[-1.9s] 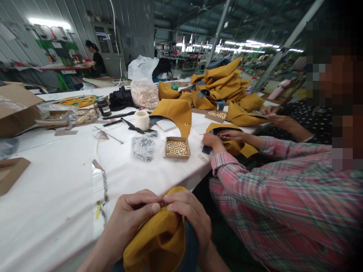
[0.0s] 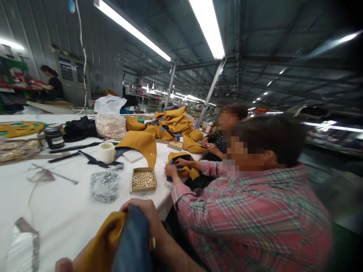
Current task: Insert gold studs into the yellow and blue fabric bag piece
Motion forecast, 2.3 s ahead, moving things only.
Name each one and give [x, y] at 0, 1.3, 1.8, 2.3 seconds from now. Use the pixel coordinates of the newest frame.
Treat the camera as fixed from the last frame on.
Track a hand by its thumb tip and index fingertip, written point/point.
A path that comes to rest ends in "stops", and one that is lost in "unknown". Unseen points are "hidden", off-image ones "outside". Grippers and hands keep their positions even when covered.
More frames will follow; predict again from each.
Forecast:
yellow and blue fabric bag piece: [119, 242] hidden [114, 250] [104, 240]
right hand: [125, 222]/[121, 219] [108, 183]/[109, 178] [109, 173]/[109, 174] [119, 239]/[108, 241]

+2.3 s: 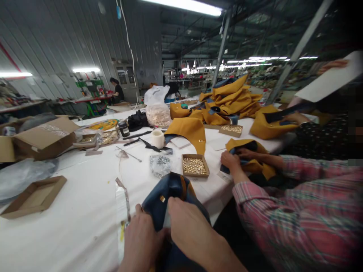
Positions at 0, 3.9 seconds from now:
yellow and blue fabric bag piece: [167, 212] [173, 243]
left hand: [163, 224]/[152, 221] [130, 229]/[142, 215]
right hand: [180, 216]/[171, 214] [158, 216]/[159, 212]

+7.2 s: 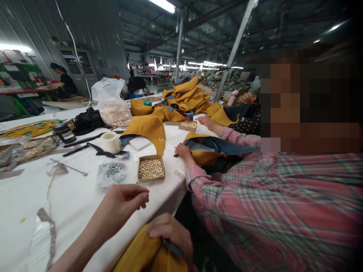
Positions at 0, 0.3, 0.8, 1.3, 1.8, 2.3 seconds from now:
yellow and blue fabric bag piece: [150, 253] outside outside outside outside [161, 263]
small gold stud: hidden hidden outside outside [142, 233] [162, 208]
left hand: [150, 192]/[150, 196] [120, 253]/[123, 249] outside outside outside outside
right hand: [163, 232]/[153, 225] [145, 253]/[137, 256] outside outside outside [193, 146]/[193, 153]

